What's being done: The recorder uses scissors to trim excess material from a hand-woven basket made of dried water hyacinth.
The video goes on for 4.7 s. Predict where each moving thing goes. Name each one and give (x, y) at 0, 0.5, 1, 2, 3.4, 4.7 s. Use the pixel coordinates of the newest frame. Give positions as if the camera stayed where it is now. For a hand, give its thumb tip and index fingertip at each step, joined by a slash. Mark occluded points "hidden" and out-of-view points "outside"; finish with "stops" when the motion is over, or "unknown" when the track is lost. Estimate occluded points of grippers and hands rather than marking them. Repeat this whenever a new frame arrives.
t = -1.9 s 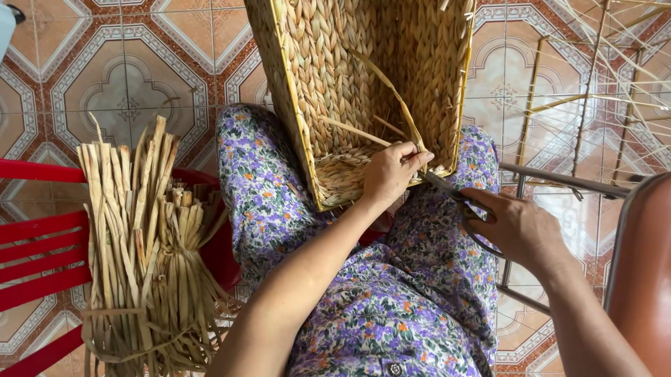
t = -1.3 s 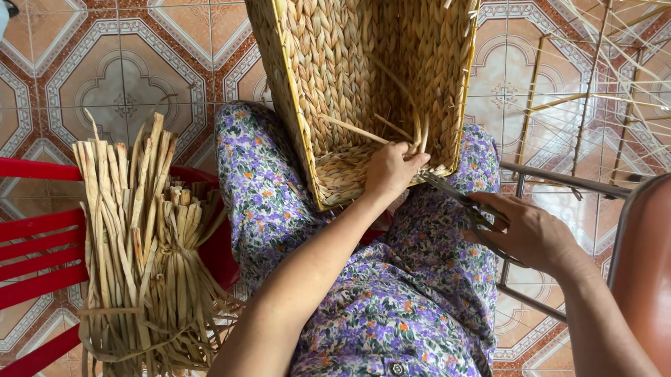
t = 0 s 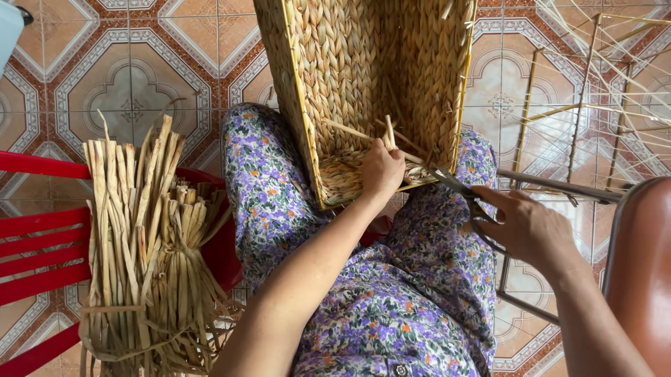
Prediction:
metal scissors: (469, 195) (454, 183) (450, 178) (462, 191) (455, 184) (471, 189)
bunch of hyacinth strand offcuts: (390, 136) (397, 133) (403, 131) (423, 132) (402, 121) (416, 127)
left hand: (396, 149)/(389, 153) (410, 147)/(399, 163) (412, 143)/(402, 155) (427, 156)/(416, 158) (413, 148)/(404, 152) (420, 151)/(407, 157)
right hand: (468, 226)/(476, 186) (457, 214)/(465, 180) (449, 204)/(464, 185) (467, 222)/(471, 189) (464, 214)/(466, 178) (475, 211)/(476, 187)

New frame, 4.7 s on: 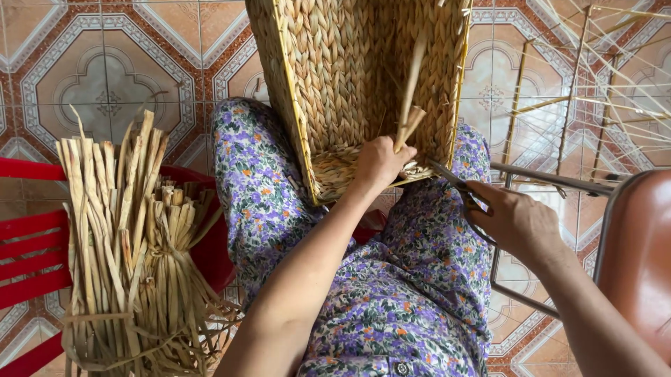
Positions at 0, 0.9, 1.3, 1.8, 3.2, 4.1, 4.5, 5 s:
metal scissors: (463, 188) (474, 196) (465, 198) (444, 193) (460, 192) (458, 190) (455, 187) (448, 187)
bunch of hyacinth strand offcuts: (407, 126) (410, 139) (401, 137) (404, 137) (401, 136) (415, 142) (376, 127) (395, 140)
left hand: (411, 150)/(398, 156) (408, 164)/(398, 169) (405, 161)/(396, 162) (409, 161)/(398, 162) (403, 153)/(395, 153) (409, 167)/(400, 168) (373, 149)/(364, 151) (387, 164)/(375, 165)
right hand: (468, 211)/(468, 187) (482, 220)/(481, 191) (472, 223)/(468, 194) (449, 215)/(445, 183) (465, 216)/(462, 189) (462, 211)/(453, 189) (457, 211)/(455, 184) (454, 211)/(456, 180)

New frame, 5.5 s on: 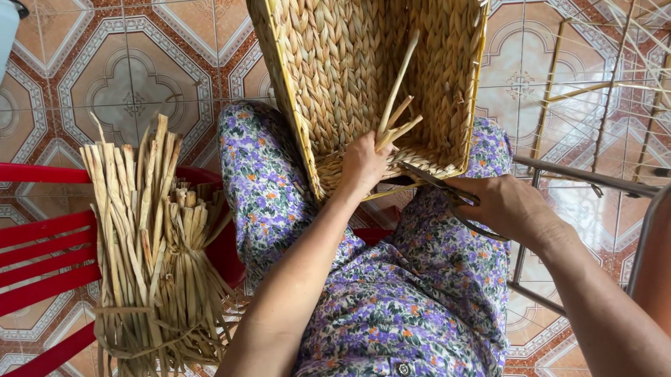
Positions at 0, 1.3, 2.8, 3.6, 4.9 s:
metal scissors: (448, 188) (436, 192) (419, 189) (394, 184) (426, 192)
bunch of hyacinth strand offcuts: (391, 126) (148, 147) hidden hidden hidden
left hand: (388, 144)/(380, 144) (155, 166)/(147, 148) (348, 156)/(346, 157) (347, 151)/(344, 145) (364, 155)/(364, 158)
right hand: (452, 210)/(449, 180) (444, 211)/(437, 182) (424, 216)/(427, 177) (402, 201)/(393, 168) (430, 222)/(437, 179)

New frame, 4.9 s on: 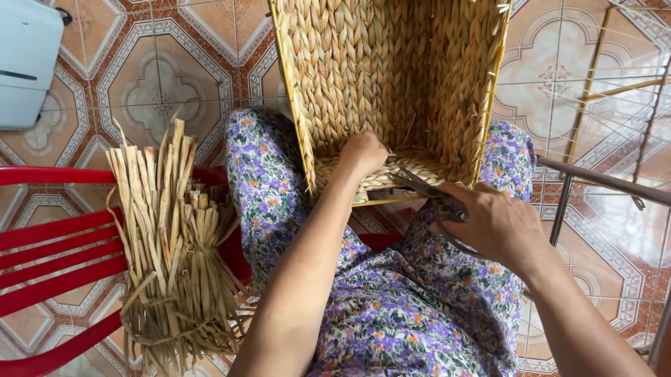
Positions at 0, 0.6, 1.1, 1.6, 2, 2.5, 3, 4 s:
woven water hyacinth basket: (390, 94) (391, 96) (387, 95) (392, 97) (396, 98) (396, 96) (400, 93) (403, 88)
metal scissors: (434, 195) (414, 185) (410, 185) (413, 185) (401, 185) (397, 185) (405, 184) (405, 179)
left hand: (375, 156)/(374, 158) (375, 151)/(376, 164) (357, 110)/(366, 108) (349, 142)/(343, 142) (348, 149)/(347, 144) (390, 94)/(378, 111) (308, 36)/outside (293, 102)/(274, 72)
right hand: (437, 226)/(446, 181) (408, 206)/(418, 176) (416, 208)/(414, 177) (418, 206)/(417, 176) (407, 208)/(408, 176) (407, 211)/(403, 175) (412, 209)/(409, 175) (403, 194)/(409, 164)

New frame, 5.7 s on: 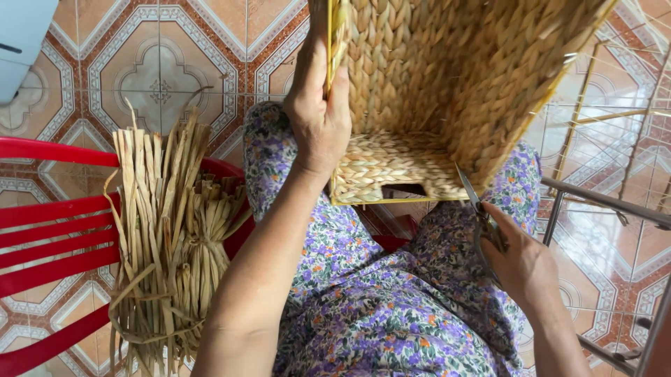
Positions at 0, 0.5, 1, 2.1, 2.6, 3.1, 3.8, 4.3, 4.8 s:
metal scissors: (481, 213) (460, 224) (438, 188) (440, 185) (390, 183) (376, 180) (415, 207) (388, 205) (408, 231)
right hand: (481, 242)/(488, 203) (464, 251)/(463, 208) (442, 216)/(444, 179) (442, 211)/(444, 178) (397, 206)/(393, 166) (383, 201)/(377, 170) (423, 233)/(416, 192) (394, 230)/(382, 190) (416, 255)/(401, 213)

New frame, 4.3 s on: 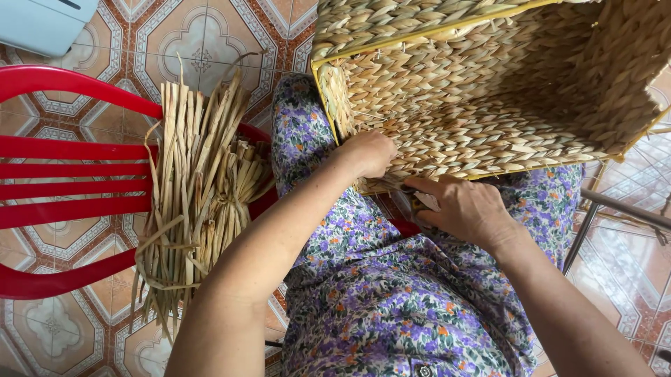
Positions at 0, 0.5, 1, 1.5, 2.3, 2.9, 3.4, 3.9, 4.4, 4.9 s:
metal scissors: (413, 193) (431, 221) (482, 216) (451, 188) (478, 206) (477, 203) (451, 202) (476, 198) (468, 171) (472, 169)
left hand: (372, 165)/(383, 165) (382, 152)/(388, 150) (427, 165)/(425, 159) (423, 158)/(420, 160) (418, 176)/(414, 175) (422, 174)/(416, 174) (420, 172)/(413, 175) (416, 164)/(411, 170) (427, 133)/(421, 136) (414, 125)/(412, 130)
right hand: (416, 218)/(409, 177) (437, 246)/(426, 202) (489, 246)/(486, 203) (460, 217)/(455, 176) (490, 236)/(478, 193) (490, 241)/(477, 194) (460, 236)/(459, 198) (473, 230)/(478, 192) (473, 198)/(474, 156) (477, 195)/(479, 155)

